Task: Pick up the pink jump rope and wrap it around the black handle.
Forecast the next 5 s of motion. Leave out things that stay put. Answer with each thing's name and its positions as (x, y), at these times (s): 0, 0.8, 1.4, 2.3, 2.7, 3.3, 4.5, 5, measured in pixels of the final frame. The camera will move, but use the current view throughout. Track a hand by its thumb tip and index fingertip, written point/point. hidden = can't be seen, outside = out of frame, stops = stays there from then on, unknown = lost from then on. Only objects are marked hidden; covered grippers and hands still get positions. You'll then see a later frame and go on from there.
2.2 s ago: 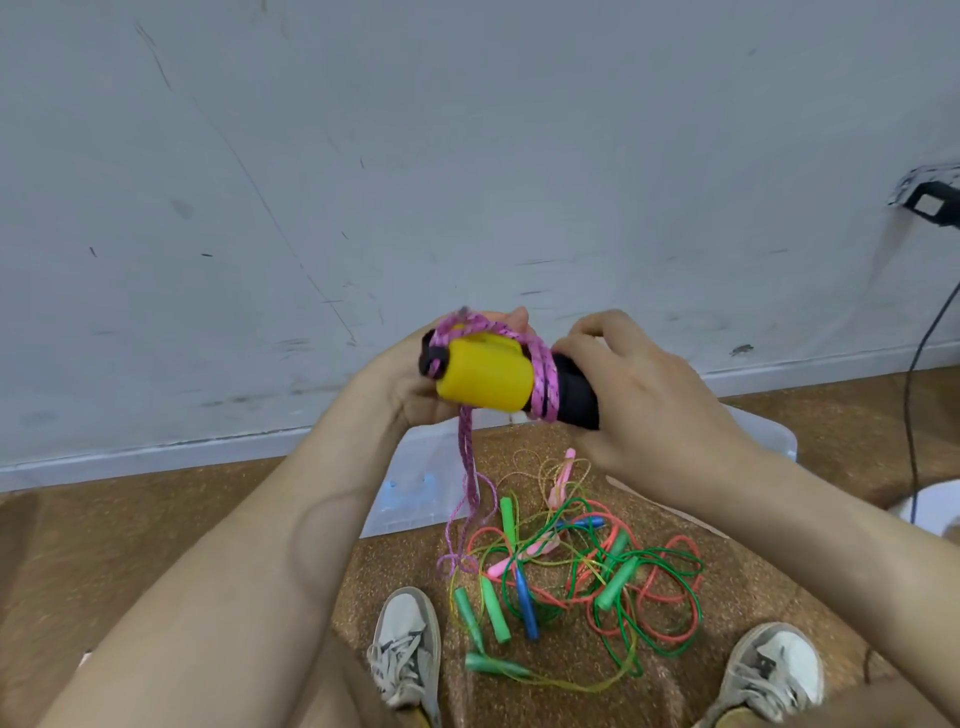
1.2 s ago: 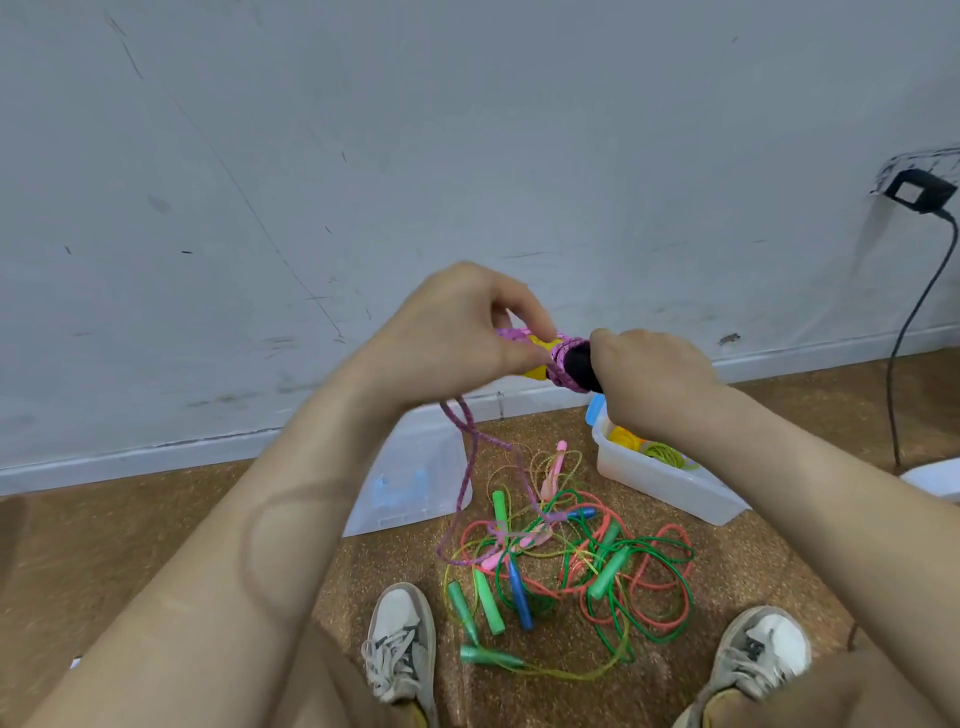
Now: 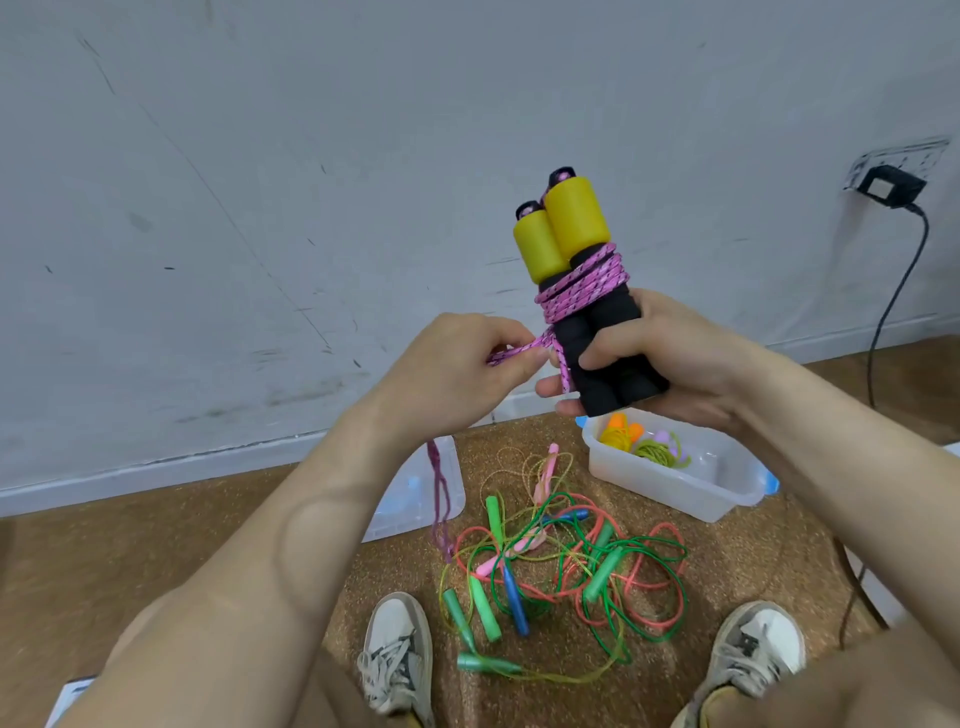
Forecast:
pink jump rope with black and yellow handles: (582, 285) (504, 409) (525, 461) (561, 292) (534, 370) (490, 417) (507, 424) (540, 397)
left hand: (546, 343)/(530, 371) (529, 379)/(528, 373) (556, 411)/(531, 411) (536, 372)/(528, 391) (513, 369)/(523, 360) (478, 375)/(480, 394) (484, 385)/(469, 372) (511, 356)/(479, 415)
right hand: (574, 368)/(553, 335) (557, 392)/(530, 378) (582, 443)/(588, 435) (562, 349)/(564, 331) (545, 395)/(536, 364) (530, 459)/(504, 416) (542, 440)/(532, 416) (573, 413)/(544, 376)

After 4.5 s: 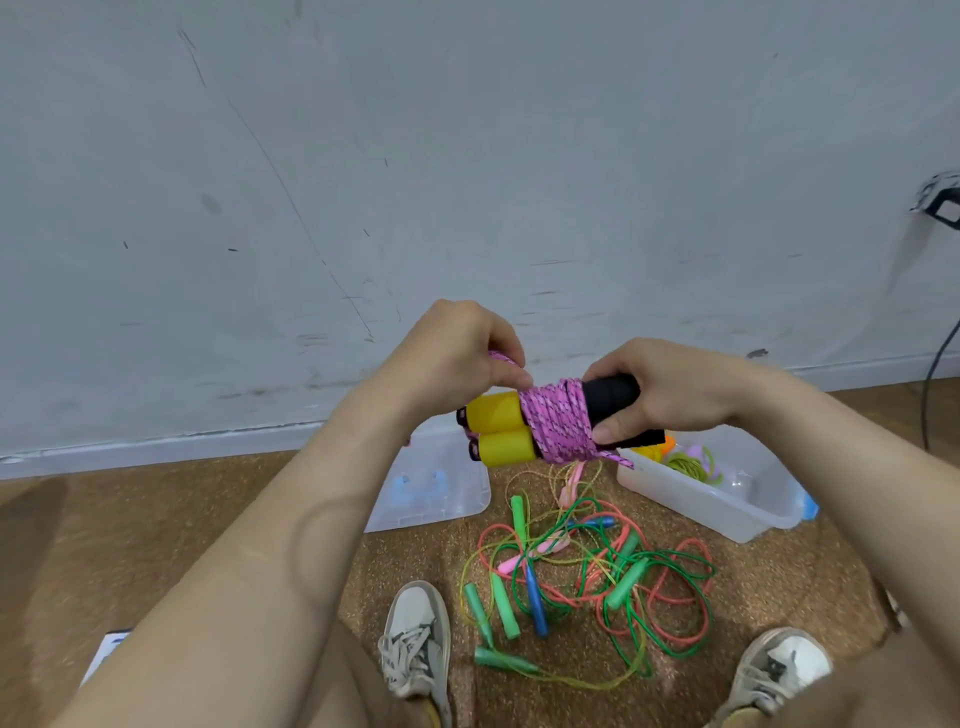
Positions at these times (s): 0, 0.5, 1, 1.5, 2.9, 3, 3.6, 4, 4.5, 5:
pink jump rope with black and yellow handles: (557, 420) (594, 396) (591, 315) (582, 299) (573, 426) (573, 422) (578, 420) (583, 395) (580, 402) (594, 419)
left hand: (537, 380)/(522, 367) (571, 353)/(532, 408) (519, 326)/(520, 329) (531, 323)/(526, 333) (507, 356)/(510, 350) (516, 373)/(538, 345) (556, 395)/(555, 380) (540, 364)/(517, 353) (525, 387)/(524, 355) (533, 377)/(545, 363)
right hand: (591, 439)/(580, 415) (625, 414)/(600, 375) (616, 371)/(590, 322) (598, 340)/(595, 321) (535, 465)/(565, 416) (535, 457)/(567, 414) (533, 408)/(558, 395) (540, 368)/(569, 362) (529, 385)/(555, 360) (542, 372)/(558, 374)

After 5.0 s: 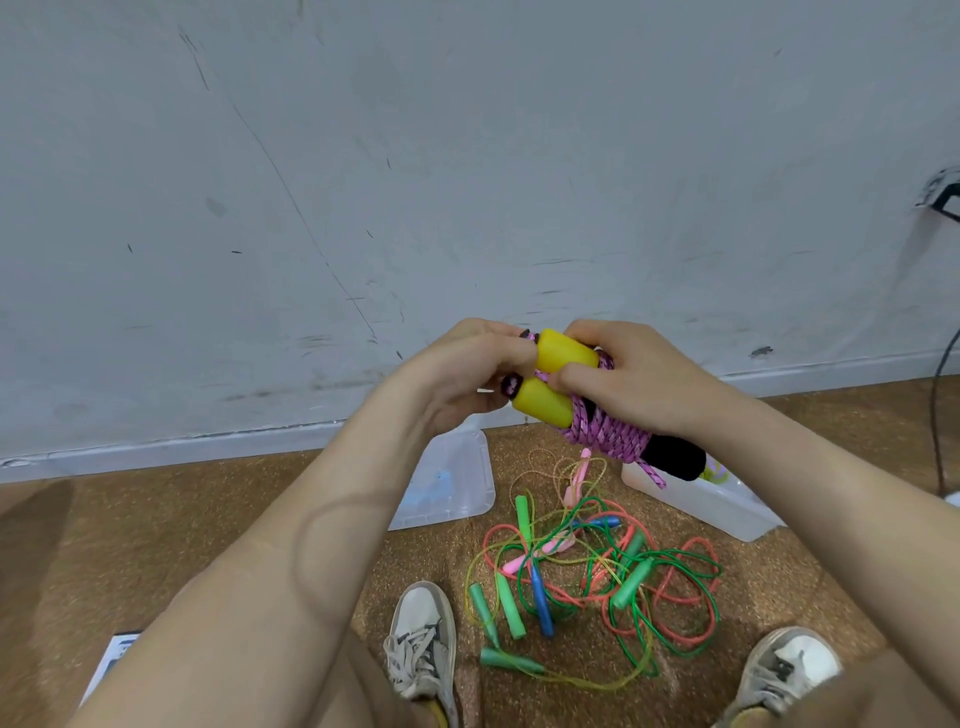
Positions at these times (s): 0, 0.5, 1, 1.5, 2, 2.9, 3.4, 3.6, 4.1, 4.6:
pink jump rope with black and yellow handles: (600, 419) (606, 425) (617, 401) (622, 387) (613, 394) (591, 385) (653, 351) (648, 314) (681, 322) (730, 404)
left hand: (538, 377)/(549, 362) (545, 365)/(545, 366) (531, 335)/(551, 332) (583, 346)/(603, 332) (573, 353)/(610, 309) (561, 342)/(581, 334) (657, 354)/(657, 324) (639, 334)/(634, 301) (640, 299)/(629, 317) (685, 389)/(669, 377)
right hand: (547, 372)/(563, 374) (567, 352)/(573, 349) (591, 339)/(574, 329) (609, 327)/(573, 337) (589, 276)/(560, 311) (591, 335)/(559, 315) (615, 312)/(651, 300) (625, 359)/(630, 317) (727, 368)/(701, 276) (758, 414)/(752, 397)

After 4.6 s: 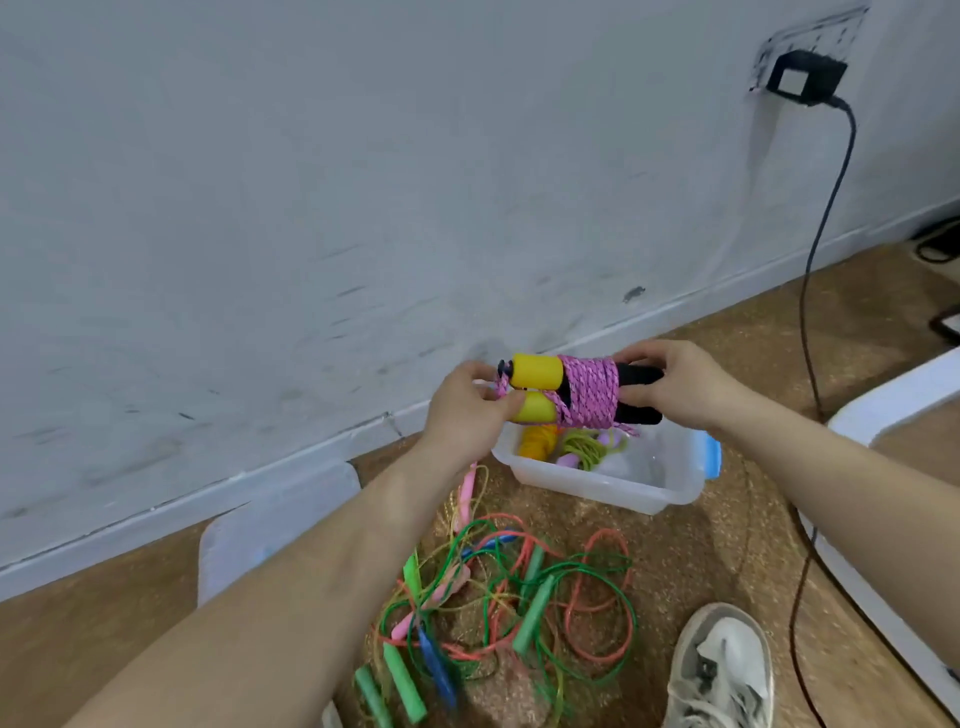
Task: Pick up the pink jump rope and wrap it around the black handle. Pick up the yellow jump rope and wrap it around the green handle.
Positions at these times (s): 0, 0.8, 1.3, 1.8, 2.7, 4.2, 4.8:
pink jump rope with black and yellow handles: (585, 392) (568, 415) stops
yellow jump rope with green handles: (375, 699) (375, 699) (375, 699) outside outside (24, 618) (247, 458)
tangled bunch of colorful jump ropes: (502, 597) (502, 597) (504, 606) (478, 587) outside outside outside
left hand: (523, 391)/(504, 377) (548, 445)/(538, 430) (453, 607)/(428, 556) (394, 600)/(406, 590) (162, 491)/(178, 492) outside (199, 443)/(223, 466)
right hand: (617, 399)/(608, 377) (591, 450)/(582, 423) (484, 593)/(461, 515) (457, 554)/(452, 556) (227, 486)/(212, 378) (199, 521)/(216, 584) (383, 144)/(355, 194)

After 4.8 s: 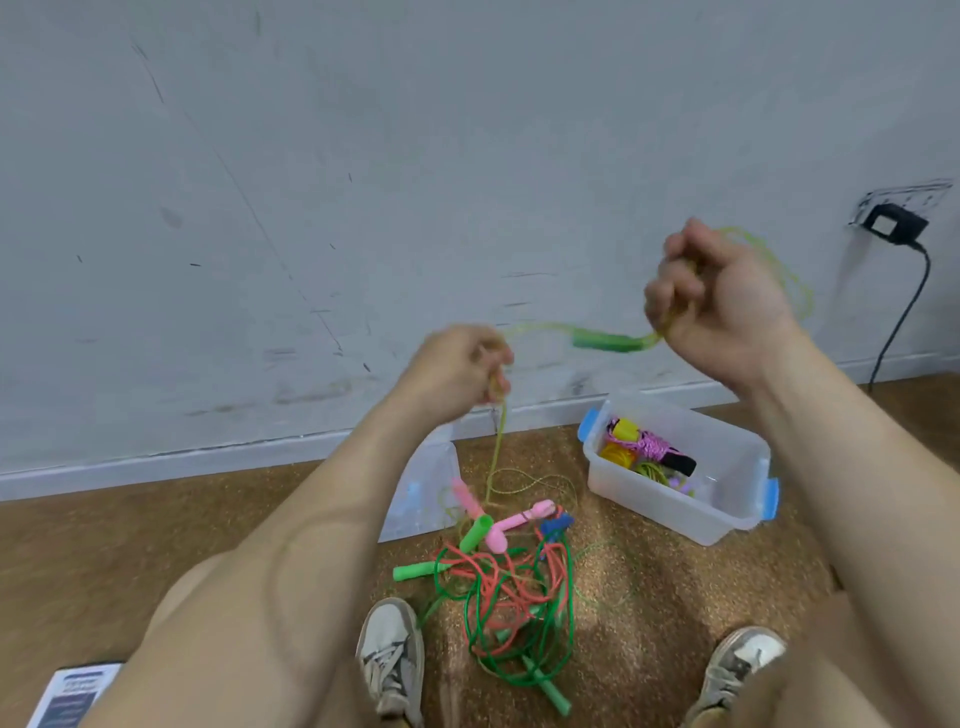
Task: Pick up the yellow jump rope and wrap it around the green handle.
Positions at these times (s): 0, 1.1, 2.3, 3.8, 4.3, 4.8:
yellow jump rope with green handles: (645, 333) (689, 322) (570, 350) (520, 413) (534, 383) (563, 406)
left hand: (490, 359)/(509, 372) (505, 402)/(491, 413) (536, 429)/(547, 368) (493, 297)/(498, 269) (449, 281)/(450, 267) (302, 317)/(303, 277)
right hand: (673, 228)/(669, 248) (715, 208)/(717, 236) (584, 233)/(582, 270) (562, 325)/(593, 396) (502, 339)/(506, 364) (517, 348)/(527, 379)

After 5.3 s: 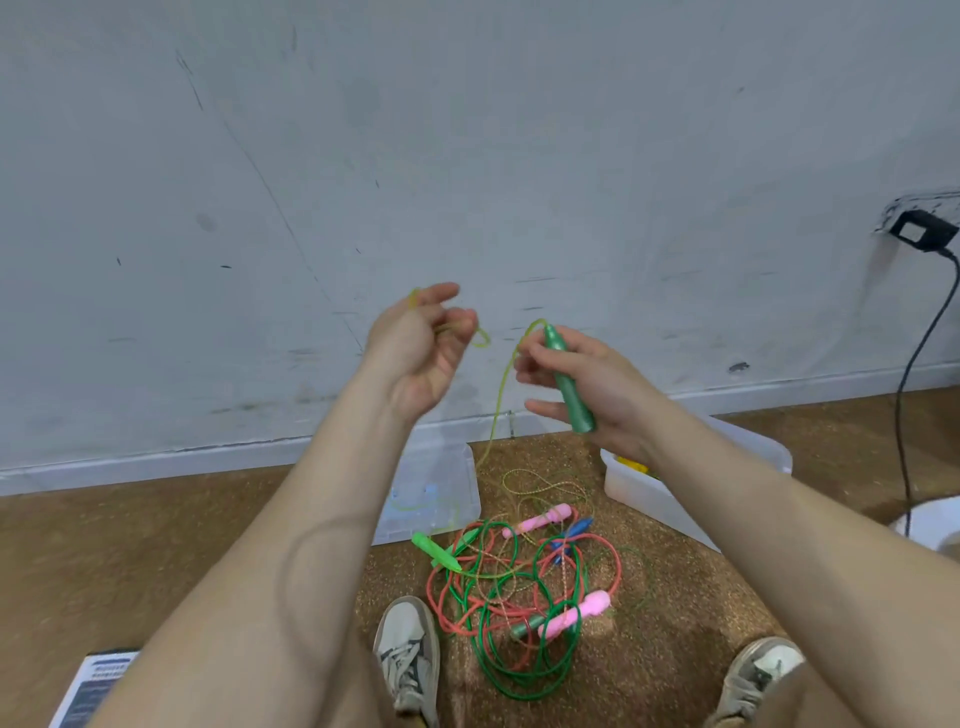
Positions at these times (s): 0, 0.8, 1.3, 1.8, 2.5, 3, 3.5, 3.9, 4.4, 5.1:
yellow jump rope with green handles: (567, 378) (576, 431) (577, 387) (574, 383) (559, 380) (550, 366) (573, 306) (563, 359) (561, 390) (540, 396)
left hand: (443, 321)/(453, 295) (323, 307)/(325, 283) (566, 402)/(563, 416) (567, 364)/(574, 366) (556, 347)/(556, 367) (543, 292)/(528, 311) (550, 326)/(564, 340) (535, 384)/(547, 392) (544, 389)/(558, 392) (594, 372)/(541, 407)
right hand: (522, 351)/(523, 350) (522, 411)/(520, 409) (538, 345)/(531, 335) (542, 329)/(520, 323) (525, 388)/(542, 417) (533, 373)/(549, 407) (533, 324)/(562, 339) (556, 399)/(586, 389) (538, 388)/(566, 388) (536, 424)/(554, 420)

